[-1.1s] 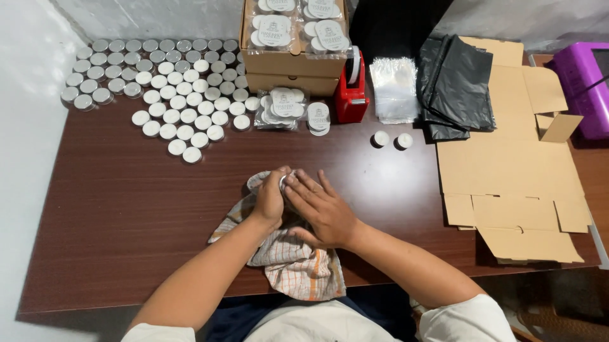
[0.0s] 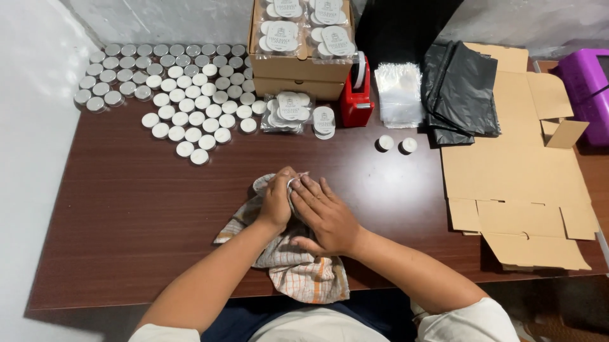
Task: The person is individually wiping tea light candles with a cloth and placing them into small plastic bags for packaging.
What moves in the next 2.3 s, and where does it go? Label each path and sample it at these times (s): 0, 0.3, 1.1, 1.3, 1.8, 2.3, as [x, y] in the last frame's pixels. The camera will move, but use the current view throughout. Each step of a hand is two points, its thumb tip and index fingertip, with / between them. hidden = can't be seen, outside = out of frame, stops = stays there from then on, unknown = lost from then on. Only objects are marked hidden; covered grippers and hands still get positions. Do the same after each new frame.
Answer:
tea light candle in metal cup: [292, 184] [299, 179] [304, 175] [307, 178] [302, 182] [303, 184]
left hand: [291, 170]/[304, 184] [289, 166]/[302, 175] [314, 181]/[311, 164] [315, 183]/[315, 167] [311, 194]/[307, 159] [311, 194]/[313, 163]
right hand: [289, 242]/[290, 193] [293, 242]/[294, 189] [300, 233]/[308, 168] [305, 220]/[313, 162] [313, 212]/[307, 179] [312, 217]/[310, 182]

